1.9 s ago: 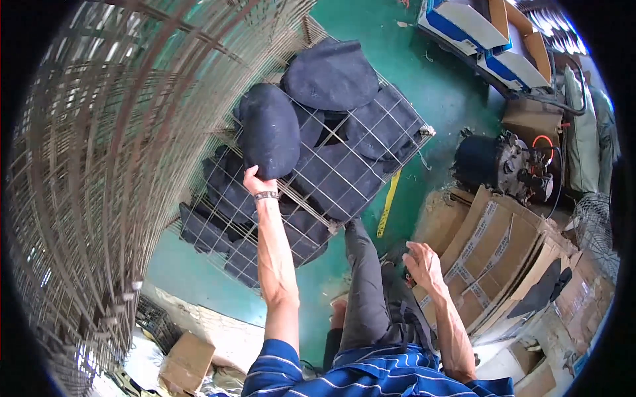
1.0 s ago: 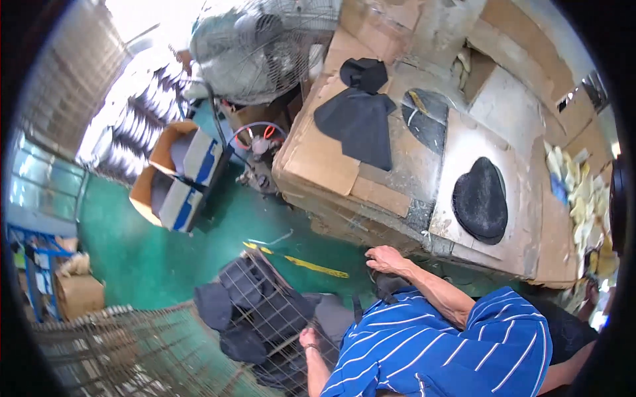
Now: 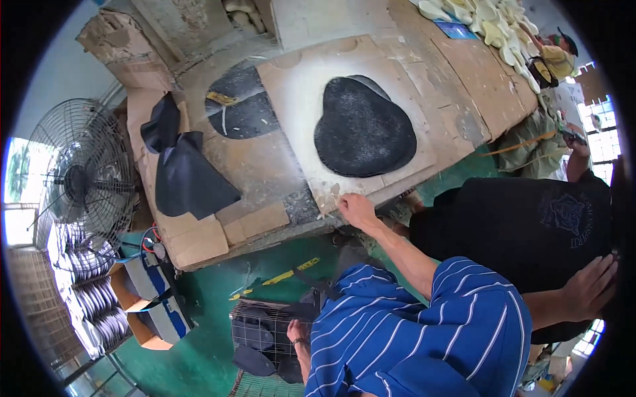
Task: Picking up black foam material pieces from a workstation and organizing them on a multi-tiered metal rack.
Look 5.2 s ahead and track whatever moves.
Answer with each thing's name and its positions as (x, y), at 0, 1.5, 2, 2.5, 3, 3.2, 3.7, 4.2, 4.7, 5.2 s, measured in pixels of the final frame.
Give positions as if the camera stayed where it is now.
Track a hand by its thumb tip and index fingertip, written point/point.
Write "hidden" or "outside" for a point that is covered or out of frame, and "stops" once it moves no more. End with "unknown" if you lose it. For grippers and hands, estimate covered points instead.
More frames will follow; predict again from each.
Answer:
black foam piece: (363, 129) (316, 69) (230, 275) (305, 363) (327, 381) (333, 385) (344, 370) stops
left hand: (298, 318)/(297, 317) (290, 313)/(287, 312) (267, 305)/(274, 282) (308, 367)/(305, 367) (332, 393)/(333, 396) (340, 392)/(338, 393) (337, 344)/(345, 345) (335, 332)/(336, 331) (314, 335)/(317, 333) (297, 317)/(296, 316)
right hand: (342, 205)/(344, 205) (304, 37)/(304, 35) (202, 276)/(198, 270) (300, 365)/(296, 357) (289, 348)/(274, 336) (293, 336)/(279, 326) (303, 328)/(292, 319) (296, 308)/(289, 299) (321, 242)/(321, 234) (352, 193)/(358, 189)

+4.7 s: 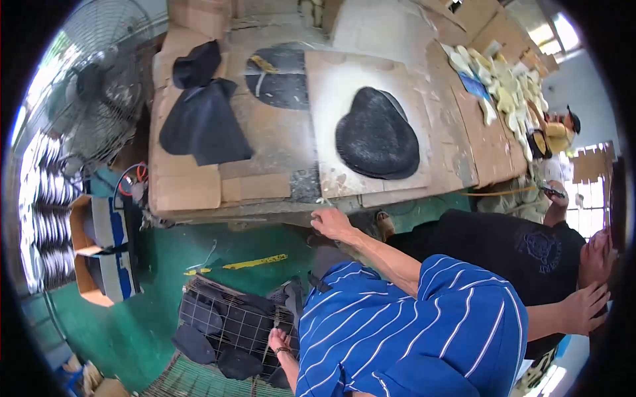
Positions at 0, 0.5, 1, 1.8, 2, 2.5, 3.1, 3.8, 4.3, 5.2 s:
black foam piece: (376, 136) (376, 136) (371, 135) (360, 73) (325, 55) (229, 247) (279, 361) (333, 380) (330, 381) (324, 380)
left hand: (272, 327)/(275, 326) (261, 302)/(258, 301) (273, 311)/(271, 311) (267, 246)/(262, 242) (273, 240)/(269, 233) (254, 277)/(271, 252) (290, 368)/(284, 366) (339, 384)/(342, 384) (332, 377)/(341, 372) (317, 332)/(321, 332)
right hand: (314, 223)/(315, 217) (355, 186)/(360, 184) (373, 160)/(374, 158) (355, 43)/(359, 43) (319, 28)/(325, 27) (207, 241)/(207, 231) (277, 356)/(266, 352) (283, 325)/(276, 324) (276, 318)/(271, 316) (285, 321)/(279, 314)

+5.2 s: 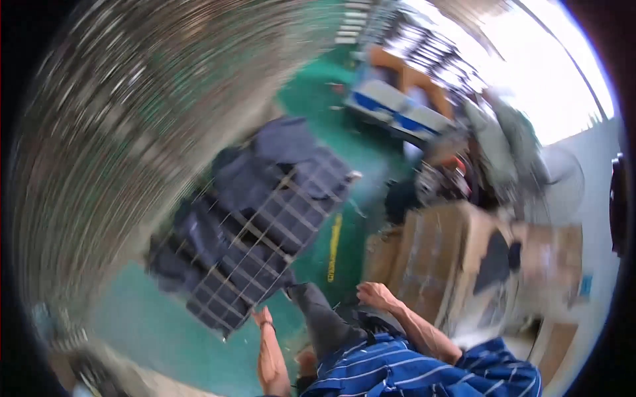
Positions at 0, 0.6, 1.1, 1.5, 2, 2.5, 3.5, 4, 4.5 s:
black foam piece: (446, 372) (446, 372) (449, 371) (451, 369) (503, 347) (485, 284) (248, 312) (216, 320) (198, 308)
left hand: (267, 298)/(257, 298) (299, 288)/(299, 288) (353, 287)/(347, 279) (342, 293)/(334, 285) (399, 299)/(393, 290) (453, 303)/(453, 306) (250, 335)/(238, 323) (212, 335)/(201, 325) (212, 334)/(204, 330)
right hand: (360, 295)/(360, 288) (432, 338)/(427, 338) (441, 369)/(441, 372) (452, 376)/(451, 375) (521, 338)/(520, 338) (503, 294)/(503, 293) (284, 320)/(279, 313) (228, 313)/(225, 308) (220, 316)/(216, 313)

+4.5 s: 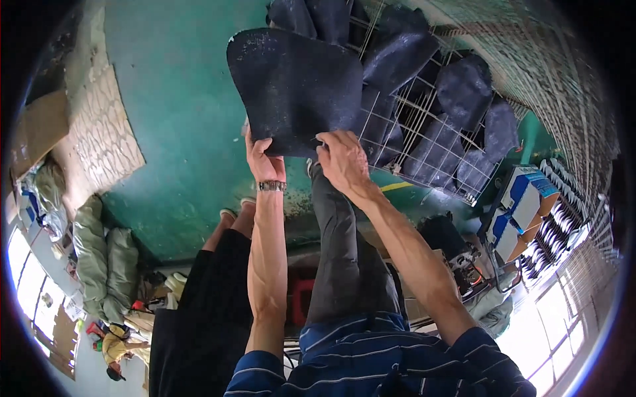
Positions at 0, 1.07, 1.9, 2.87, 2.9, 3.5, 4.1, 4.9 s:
black foam piece: (295, 92) (313, 106) stops
black foam piece: hidden hidden (326, 361) (360, 383) (367, 384) (453, 317) (472, 189) (378, 133)
left hand: (268, 140)/(257, 117) (288, 141)/(272, 131) (401, 227)/(402, 214) (413, 272)/(414, 262) (414, 278)/(415, 268) (448, 319)/(445, 314) (448, 187)/(452, 168) (337, 138)/(332, 119)
right hand: (322, 149)/(322, 136) (428, 235)/(419, 216) (332, 353)/(325, 354) (369, 389)/(366, 388) (375, 391)/(372, 390) (442, 343)/(446, 340) (450, 217)/(456, 210) (365, 235)/(371, 226)

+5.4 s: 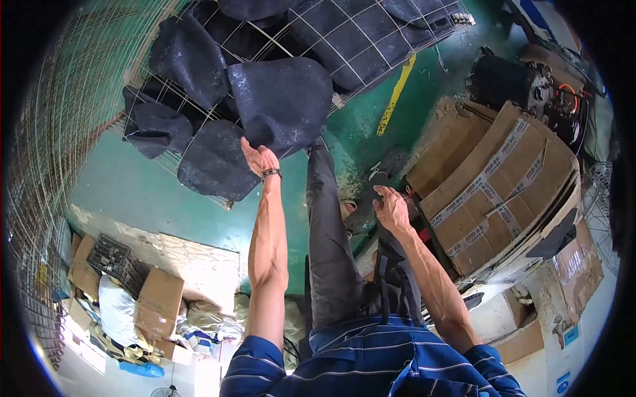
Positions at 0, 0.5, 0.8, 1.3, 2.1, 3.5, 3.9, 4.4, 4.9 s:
black foam piece: (461, 312) (461, 312) (461, 312) (461, 312) (467, 311) (562, 322) (570, 187) (429, 13) (348, 39)
left hand: (259, 144)/(244, 136) (304, 112)/(298, 90) (294, 101)/(285, 82) (324, 170)/(322, 148) (426, 184)/(424, 171) (555, 312)/(548, 306) (568, 162)/(541, 109) (395, 57)/(382, 43) (348, 86)/(345, 86)
right hand: (378, 200)/(379, 186) (384, 206)/(385, 193) (390, 209)/(392, 198) (426, 245)/(427, 232) (465, 303)/(462, 305) (562, 327)/(563, 327) (576, 202)/(578, 194) (440, 66)/(438, 52) (424, 122)/(420, 110)

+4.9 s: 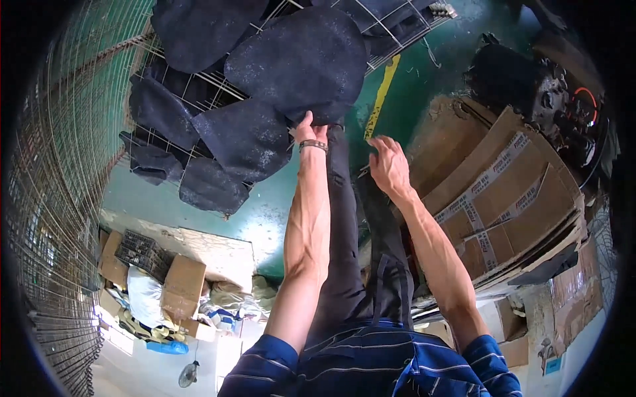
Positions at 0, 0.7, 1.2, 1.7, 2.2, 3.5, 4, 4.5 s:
black foam piece: (296, 65) (306, 62) (311, 71) stops
black foam piece: (443, 319) (443, 319) (443, 319) (443, 319) (443, 319) (503, 381) (566, 307) (538, 166)
left hand: (308, 112)/(307, 109) (303, 118)/(292, 117) (296, 118)/(287, 124) (323, 174)/(319, 161) (375, 177)/(380, 146) (485, 380)/(492, 362) (487, 328)/(483, 315) (538, 167)/(532, 141)
right hand: (375, 155)/(372, 141) (394, 201)/(396, 188) (399, 211)/(401, 199) (416, 269)/(419, 257) (445, 320)/(442, 320) (521, 378)/(524, 376) (529, 329)/(533, 326) (535, 206)/(538, 201)

